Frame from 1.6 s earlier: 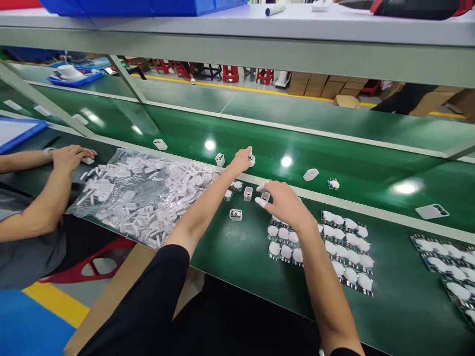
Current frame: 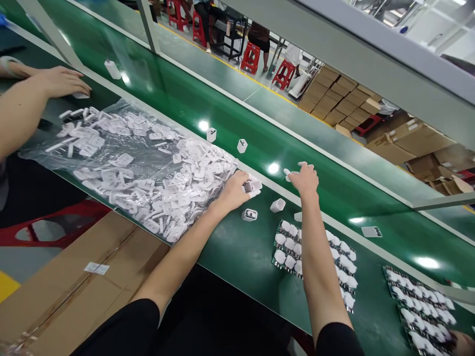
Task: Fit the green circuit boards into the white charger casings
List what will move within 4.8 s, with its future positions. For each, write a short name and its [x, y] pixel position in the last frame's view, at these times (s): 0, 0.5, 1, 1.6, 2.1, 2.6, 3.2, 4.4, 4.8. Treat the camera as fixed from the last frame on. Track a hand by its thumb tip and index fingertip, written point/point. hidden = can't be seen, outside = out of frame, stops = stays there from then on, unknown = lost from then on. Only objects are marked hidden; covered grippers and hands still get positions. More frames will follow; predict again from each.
white charger casing: [291, 176] [271, 178] [272, 152] [273, 157] [295, 172] [310, 204] [309, 207] [319, 207] [327, 208]
green circuit board: [325, 196] [308, 187] [293, 179] [288, 168] [317, 185] [340, 215] [329, 220] [325, 204] hidden
white charger casing: [251, 186] [255, 195] stops
left hand: [258, 191]/[254, 187] [258, 199]/[256, 185] [278, 158]/[272, 150] [284, 172]/[273, 159] [316, 197]/[302, 179] [324, 211]/[320, 203] [329, 208]/[318, 206] [354, 238]/[332, 214] [341, 220]/[347, 197]
right hand: [284, 171]/[294, 167] [265, 182]/[272, 174] [296, 171]/[300, 172] [285, 161]/[283, 165] [316, 190]/[313, 178] [343, 227]/[380, 201] [323, 226]/[362, 209] [319, 210]/[354, 186] [325, 206]/[353, 188]

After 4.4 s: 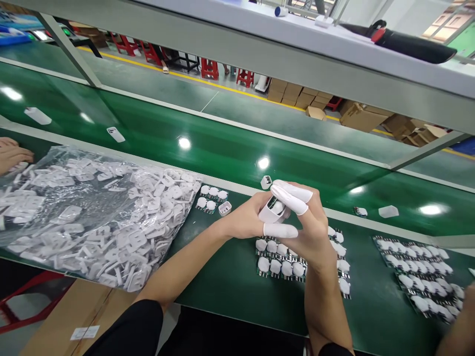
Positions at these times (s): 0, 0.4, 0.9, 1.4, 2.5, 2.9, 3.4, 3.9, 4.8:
white charger casing: [272, 211] [289, 212] [292, 209] [260, 174] [240, 164] [249, 170] [247, 175] hidden hidden
green circuit board: [276, 206] hidden hidden hidden [239, 163] [247, 168] hidden hidden hidden
left hand: [300, 242]/[282, 216] [287, 223]/[292, 194] [284, 223]/[281, 188] [252, 159]/[254, 163] [246, 175]/[234, 157] [252, 175]/[238, 163] [251, 171]/[239, 165] unknown
right hand: [271, 214]/[277, 189] [276, 208]/[282, 189] [277, 209]/[287, 197] [285, 216]/[313, 181] [288, 192]/[292, 184] [289, 193]/[295, 185] [290, 194]/[294, 187] [287, 194]/[291, 186] [279, 190]/[278, 187]

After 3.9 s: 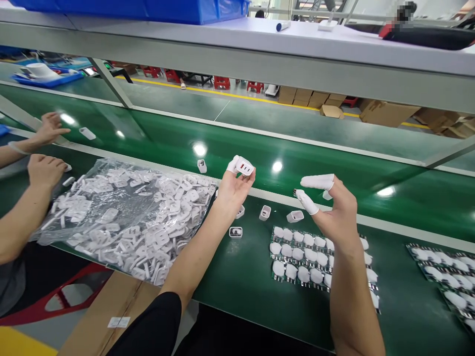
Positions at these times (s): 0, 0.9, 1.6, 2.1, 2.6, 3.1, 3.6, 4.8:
white charger casing: [402, 206] [402, 206] [402, 206] [402, 206] [402, 206] [238, 176] [259, 182] [273, 205]
green circuit board: [297, 193] [297, 193] [269, 184] [259, 179] [280, 171] [260, 169] [268, 180] [272, 207]
white charger casing: [265, 212] [265, 212] [260, 185] [252, 187] [258, 204] stops
right hand: [298, 195]/[302, 187] [293, 192]/[291, 189] [272, 184]/[275, 177] [262, 181]/[263, 175] [275, 170]/[279, 168] [257, 175]/[271, 172] [305, 182]/[294, 183] [276, 233]/[297, 207]

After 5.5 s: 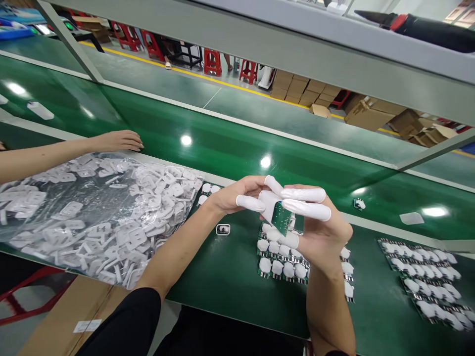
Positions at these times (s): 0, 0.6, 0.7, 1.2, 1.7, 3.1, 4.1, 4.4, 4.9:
white charger casing: [269, 206] [269, 193] [269, 192] [278, 199] [276, 199] [280, 215] [280, 214] [283, 210] [282, 215]
green circuit board: [282, 219] [284, 190] [285, 185] [295, 191] [301, 197] [313, 237] [306, 227] [325, 236] [314, 234]
left hand: [267, 212]/[277, 198] [274, 191]/[284, 192] [277, 187]/[285, 191] [290, 211]/[287, 181] [291, 221]/[282, 186] [276, 234]/[299, 203] [281, 232]/[302, 206] [282, 229]/[296, 204] [281, 234]/[299, 212]
right hand: [266, 228]/[288, 205] [268, 218]/[299, 173] [268, 219]/[308, 171] [288, 204]/[307, 178] [294, 220]/[319, 181] [297, 246]/[339, 236] [292, 235]/[325, 214] [308, 241]/[351, 220] [298, 245]/[343, 222]

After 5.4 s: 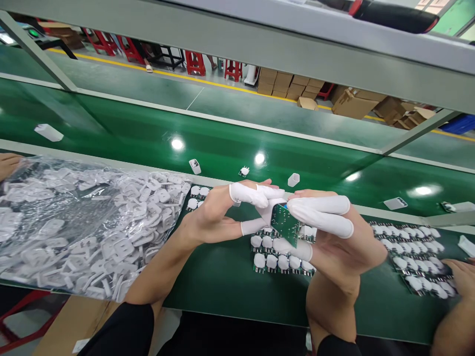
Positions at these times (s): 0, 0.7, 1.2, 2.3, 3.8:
white charger casing: [269, 210] [267, 207] [157, 130] [228, 265] [234, 257]
green circuit board: [286, 223] [278, 212] [133, 116] [229, 264] [234, 257]
white charger casing: [294, 179] [294, 179] [294, 179] [294, 179] [254, 179]
green circuit board: [244, 171] [244, 171] [244, 171] [252, 162] [288, 183]
left hand: [263, 225]/[271, 202] [268, 226]/[272, 202] [166, 139]/[152, 108] [231, 267]/[235, 252] [286, 200]/[270, 189]
right hand: [274, 238]/[306, 209] [269, 224]/[284, 198] [226, 160]/[228, 154] [247, 156]/[252, 155] [281, 205]/[301, 164]

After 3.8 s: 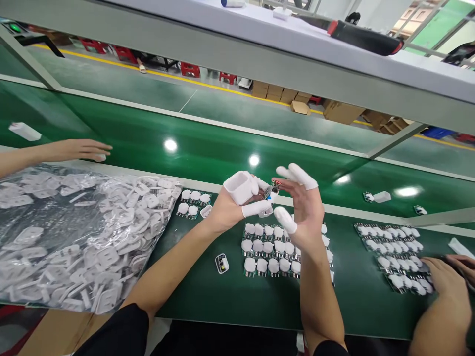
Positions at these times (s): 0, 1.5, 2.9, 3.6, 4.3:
white charger casing: [239, 187] [259, 197] [253, 222] [255, 220] [263, 193]
green circuit board: [271, 192] [304, 210] [270, 237] [263, 225] hidden
left hand: [272, 206]/[258, 195] [269, 215]/[258, 195] [275, 227]/[272, 208] [279, 226]/[269, 212] [260, 189]/[261, 177]
right hand: [268, 211]/[287, 171] [298, 221]/[315, 197] [270, 244]/[282, 226] [258, 236]/[267, 209] [270, 217]/[301, 173]

